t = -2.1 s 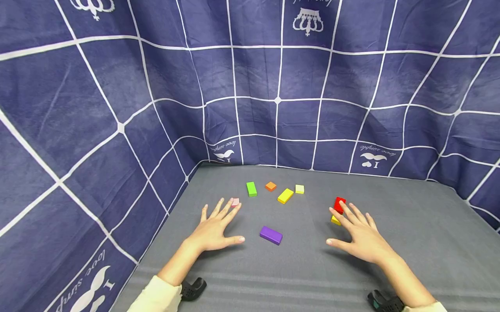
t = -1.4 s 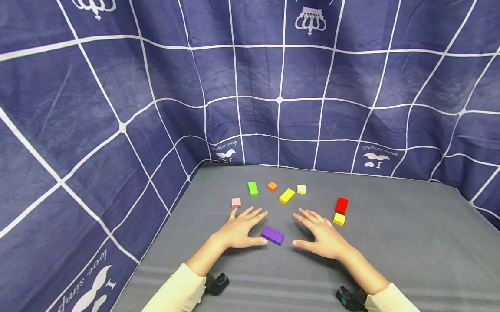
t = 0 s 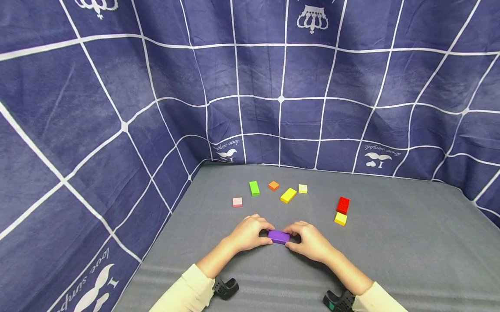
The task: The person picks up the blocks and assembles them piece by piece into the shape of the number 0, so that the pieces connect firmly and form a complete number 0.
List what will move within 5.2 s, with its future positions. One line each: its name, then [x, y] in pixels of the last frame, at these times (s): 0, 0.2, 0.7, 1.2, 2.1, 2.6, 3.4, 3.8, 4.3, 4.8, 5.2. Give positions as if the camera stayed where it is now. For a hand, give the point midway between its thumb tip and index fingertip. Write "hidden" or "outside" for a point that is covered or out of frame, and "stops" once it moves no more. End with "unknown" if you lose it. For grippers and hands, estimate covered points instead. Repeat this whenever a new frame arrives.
purple rectangular block: [279, 237] [282, 239] [288, 241] stops
yellow square block: [341, 219] [341, 219] [341, 219] [341, 219] [341, 219] [341, 219] [341, 219] [341, 219] [339, 219] [330, 220] [322, 223]
left hand: [271, 241] [275, 243] [279, 246] stops
right hand: [283, 243] [287, 244] [292, 247] [292, 248] [298, 244] [325, 224] [342, 222] [342, 222] [339, 222] [331, 223] [322, 227]

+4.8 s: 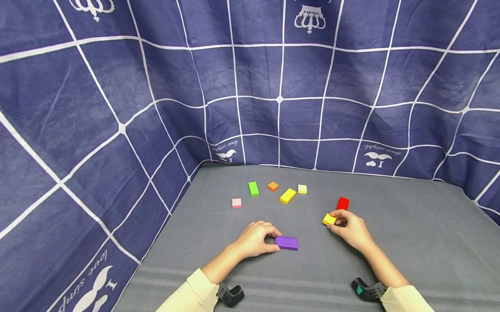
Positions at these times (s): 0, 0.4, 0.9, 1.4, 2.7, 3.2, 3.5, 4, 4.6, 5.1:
yellow square block: [329, 220] [321, 223] [311, 228] [304, 234] stops
left hand: [278, 248] [278, 248] [278, 248] [278, 248] [278, 248] [278, 247] [278, 248] [279, 244] [254, 216] [240, 203]
right hand: [330, 224] [321, 227] [310, 233] [303, 239] [299, 242] [296, 245] stops

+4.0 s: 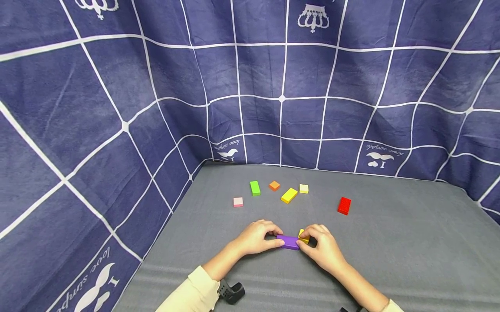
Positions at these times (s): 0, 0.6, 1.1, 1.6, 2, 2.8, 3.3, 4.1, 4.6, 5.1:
pink square block: [238, 202] [238, 202] [238, 202] [238, 202] [238, 202] [247, 202] [257, 211] [268, 229] [271, 231] [271, 232]
left hand: [281, 243] [255, 215] [241, 202] [237, 204] [237, 204] [246, 204] [257, 215] [268, 233] [270, 236] [271, 236]

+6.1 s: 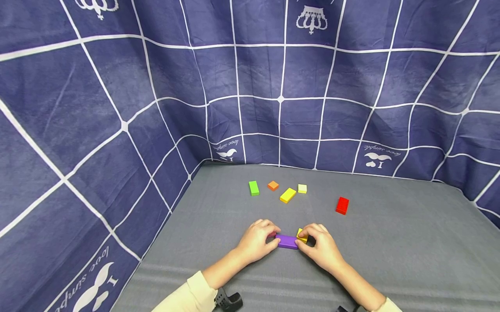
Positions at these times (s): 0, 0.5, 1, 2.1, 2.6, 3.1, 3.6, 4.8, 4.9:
red rectangular block: [342, 205] [342, 205] [342, 205] [342, 205] [342, 205] [342, 204] [342, 205] [318, 211] [316, 212]
right hand: [297, 244] [297, 243] [296, 244] [330, 212] [340, 206] [341, 209] [342, 209] [318, 214] [315, 215]

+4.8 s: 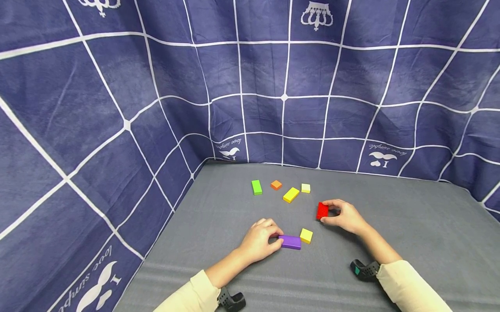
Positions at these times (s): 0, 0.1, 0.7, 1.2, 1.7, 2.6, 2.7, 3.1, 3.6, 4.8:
red rectangular block: [322, 211] [319, 212] [309, 216] [306, 218] stops
left hand: [281, 242] [281, 241] [281, 242] [281, 242] [280, 241] [280, 242] [280, 241] [280, 242] [280, 241] [270, 206]
right hand: [322, 214] [319, 215] [308, 219] [305, 222] [305, 221] [307, 222] [307, 222] [306, 225] [305, 230] [306, 231]

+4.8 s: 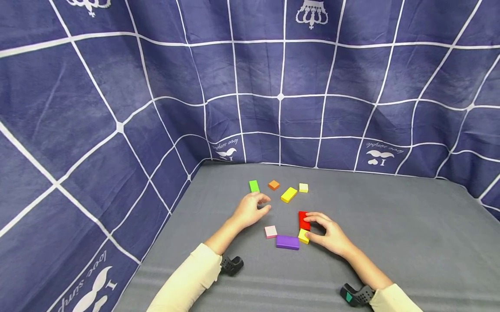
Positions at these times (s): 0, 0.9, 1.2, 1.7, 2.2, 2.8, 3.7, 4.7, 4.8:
green rectangular block: [254, 187] [254, 187] [255, 188] [259, 193] [263, 201] [269, 211] [270, 216] stops
left hand: [267, 207] [253, 187] [253, 189] [258, 195] [262, 204] [268, 214] [269, 217] [271, 223] [272, 226]

